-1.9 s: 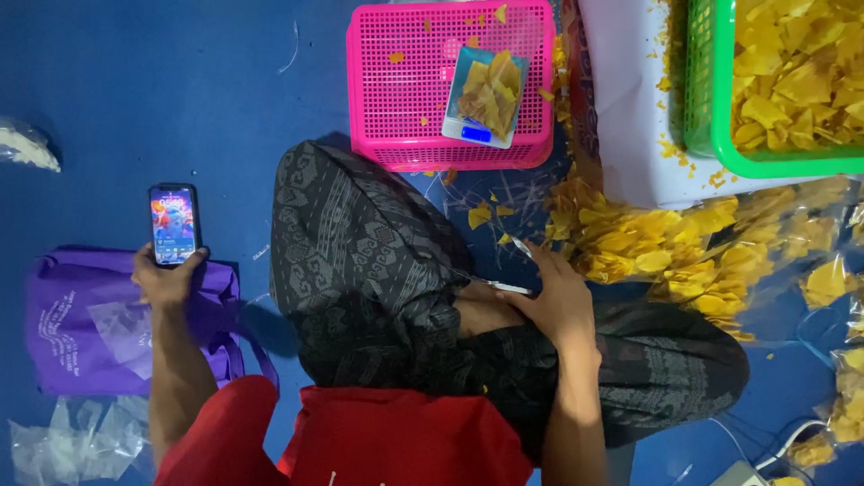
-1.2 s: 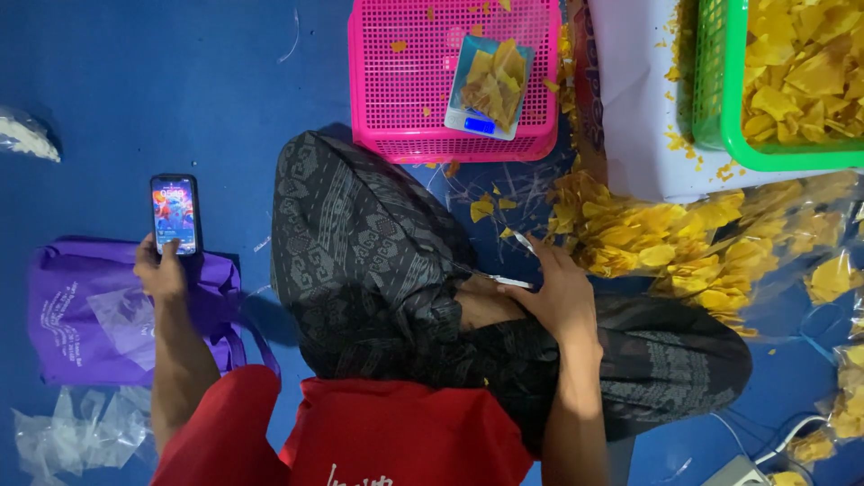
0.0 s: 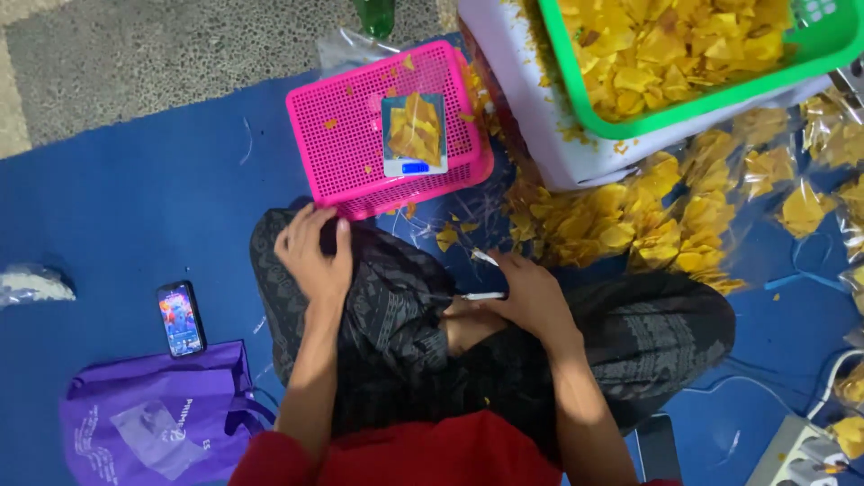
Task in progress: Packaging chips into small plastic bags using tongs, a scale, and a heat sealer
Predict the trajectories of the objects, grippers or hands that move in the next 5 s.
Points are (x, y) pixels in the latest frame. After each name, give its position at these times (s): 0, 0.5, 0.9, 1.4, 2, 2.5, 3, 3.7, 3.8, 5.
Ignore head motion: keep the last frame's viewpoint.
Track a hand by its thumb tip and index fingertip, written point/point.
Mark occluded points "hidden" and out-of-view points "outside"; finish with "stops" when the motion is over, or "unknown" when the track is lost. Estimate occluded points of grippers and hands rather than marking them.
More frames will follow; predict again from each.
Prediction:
small clear bag of chips: (414, 130) (414, 130) (409, 111) (406, 152) (403, 156) (401, 155) (404, 159) (405, 161) (405, 160) (414, 163)
metal tongs: (483, 278) (479, 272) (495, 281) outside outside outside outside outside outside (812, 2)
left hand: (350, 220)/(341, 211) (378, 116)/(364, 77) (434, 124)/(387, 100) (422, 158)/(409, 125) (422, 159)/(410, 136) (422, 159)/(409, 135) (424, 164)/(411, 140) (425, 162)/(415, 142) (426, 162)/(415, 141) (431, 164)/(423, 145)
right hand: (481, 303)/(485, 249) (473, 302)/(483, 247) (493, 309)/(514, 246) (771, 41)/outside outside outside outside (785, 5)/outside (790, 1)/outside (781, 47)/outside

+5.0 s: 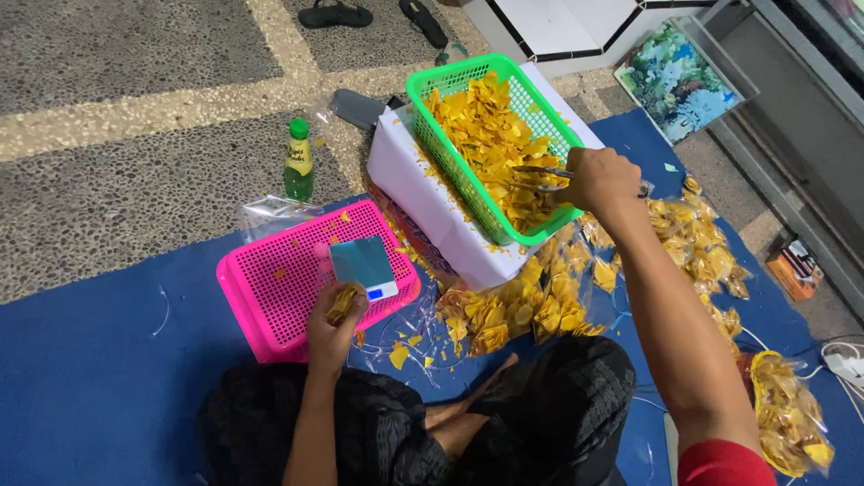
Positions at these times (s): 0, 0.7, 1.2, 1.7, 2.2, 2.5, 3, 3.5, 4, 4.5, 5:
small clear bag of chips: (346, 302) (346, 302) (345, 303) (356, 304) (382, 319) (391, 315) (400, 312) (402, 314) (397, 315) (391, 311) (389, 317)
metal tongs: (556, 181) (545, 189) (543, 189) (551, 179) (475, 301) (477, 302) (470, 312) (464, 310) (450, 314) (452, 307) (447, 313)
left hand: (363, 299)/(347, 286) (366, 302)/(349, 287) (367, 301)/(348, 287) (385, 316)/(357, 284) (391, 335)/(373, 305) (396, 326)/(379, 292) (414, 317)/(387, 295) (388, 323)/(360, 276) (400, 335)/(386, 290) (390, 328)/(382, 293) (398, 333)/(389, 296)
right hand: (554, 200)/(574, 174) (555, 212)/(559, 174) (553, 205)/(555, 181) (556, 195)/(568, 183) (515, 305)/(510, 275) (497, 319)/(506, 294) (490, 328)/(497, 316) (483, 324)/(486, 305) (466, 329)/(474, 316) (470, 321)/(478, 312) (461, 331)/(472, 317)

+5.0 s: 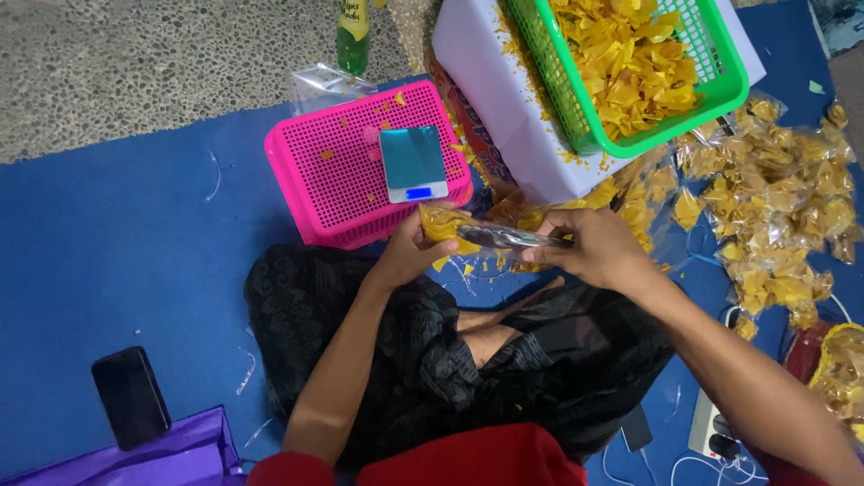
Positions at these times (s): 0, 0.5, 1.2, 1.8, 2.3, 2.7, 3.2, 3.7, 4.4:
small clear bag of chips: (450, 228) (367, 171) (377, 149) (372, 147) (372, 147) (380, 144) (384, 162) (457, 235) (464, 241)
metal tongs: (516, 239) (552, 236) (465, 284) (452, 287) (460, 277) (460, 279) (456, 281) (446, 293) (443, 294)
left hand: (457, 248)/(453, 206) (362, 176)/(351, 174) (369, 145)/(345, 138) (339, 175)/(327, 170) (340, 173)/(331, 175) (386, 142)/(354, 124) (406, 179)/(376, 140) (460, 243)/(465, 206) (438, 268)/(427, 227)
right hand: (528, 262)/(542, 248) (565, 266)/(577, 240) (463, 307)/(468, 269) (456, 311)/(461, 268) (461, 304)/(463, 254) (461, 304)/(461, 254) (456, 306)/(456, 257) (449, 321)/(446, 273) (447, 322)/(445, 272)

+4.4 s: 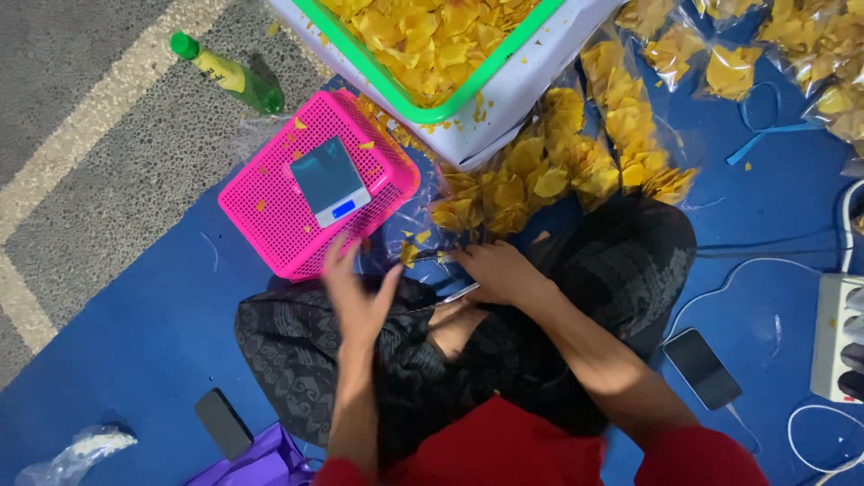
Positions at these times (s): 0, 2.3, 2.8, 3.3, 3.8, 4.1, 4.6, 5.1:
metal tongs: (456, 275) (460, 279) (462, 277) (460, 272) (422, 256) (447, 236) (469, 231) (450, 242)
empty clear plastic bag: hidden hidden hidden hidden (292, 304) (408, 284) (409, 280) (399, 287)
right hand: (467, 301)/(454, 253) (466, 307)/(454, 257) (468, 305)/(456, 257) (468, 301)/(459, 252) (421, 304)/(415, 237) (430, 274)/(420, 254) (440, 269)/(448, 241) (433, 290)/(442, 230)

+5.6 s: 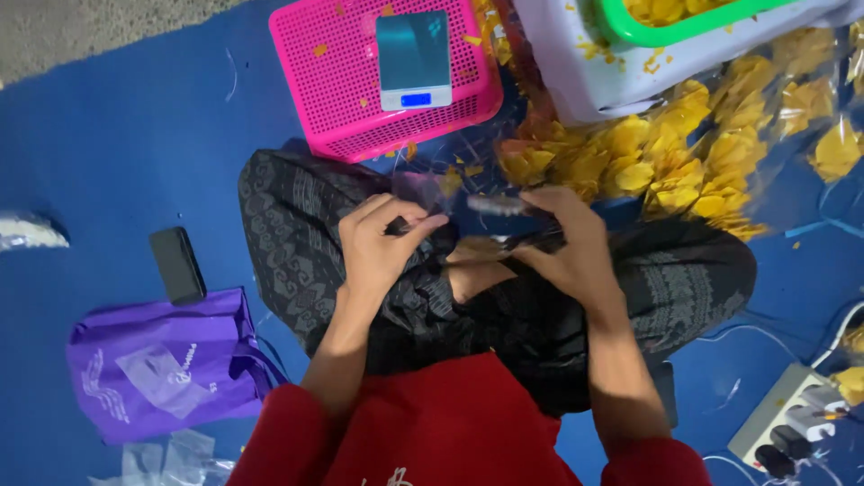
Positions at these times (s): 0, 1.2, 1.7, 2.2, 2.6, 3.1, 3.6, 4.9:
metal tongs: (510, 227) (488, 227) (483, 225) (468, 217) (464, 215) (460, 221) (454, 232) (463, 226)
empty clear plastic bag: (423, 197) (404, 212) (414, 196) (409, 181) (425, 180) (418, 191) (405, 197) (421, 193)
left hand: (445, 216)/(425, 217) (449, 251)/(437, 224) (453, 286)/(395, 248) (417, 190)/(413, 167) (469, 207)/(434, 180) (411, 173)/(390, 162) (380, 174)/(381, 153) (398, 151)/(369, 149)
right hand: (505, 246)/(520, 188) (488, 236)/(486, 216) (480, 234)/(480, 207) (478, 227)/(476, 192) (471, 236)/(473, 197) (458, 246)/(475, 207) (460, 250)/(472, 271) (457, 237)/(483, 219)

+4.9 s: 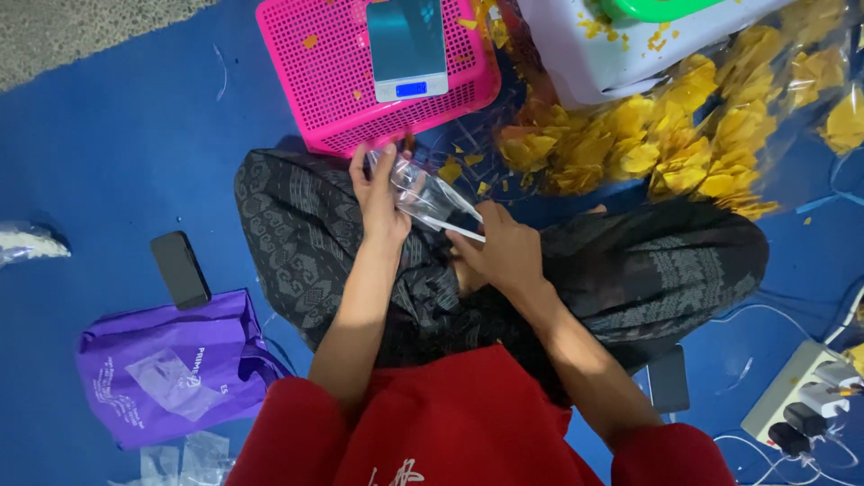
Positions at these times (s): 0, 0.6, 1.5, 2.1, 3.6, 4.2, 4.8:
metal tongs: (459, 219) (464, 210) outside outside outside hidden hidden
empty clear plastic bag: (416, 188) (424, 177) (398, 155) (391, 153) outside outside outside
left hand: (391, 147)/(362, 146) (376, 140)/(389, 151) (350, 135)/(362, 136) (342, 131)/(366, 109) outside outside outside
right hand: (454, 230)/(478, 211) (467, 229)/(494, 221) outside outside outside unknown

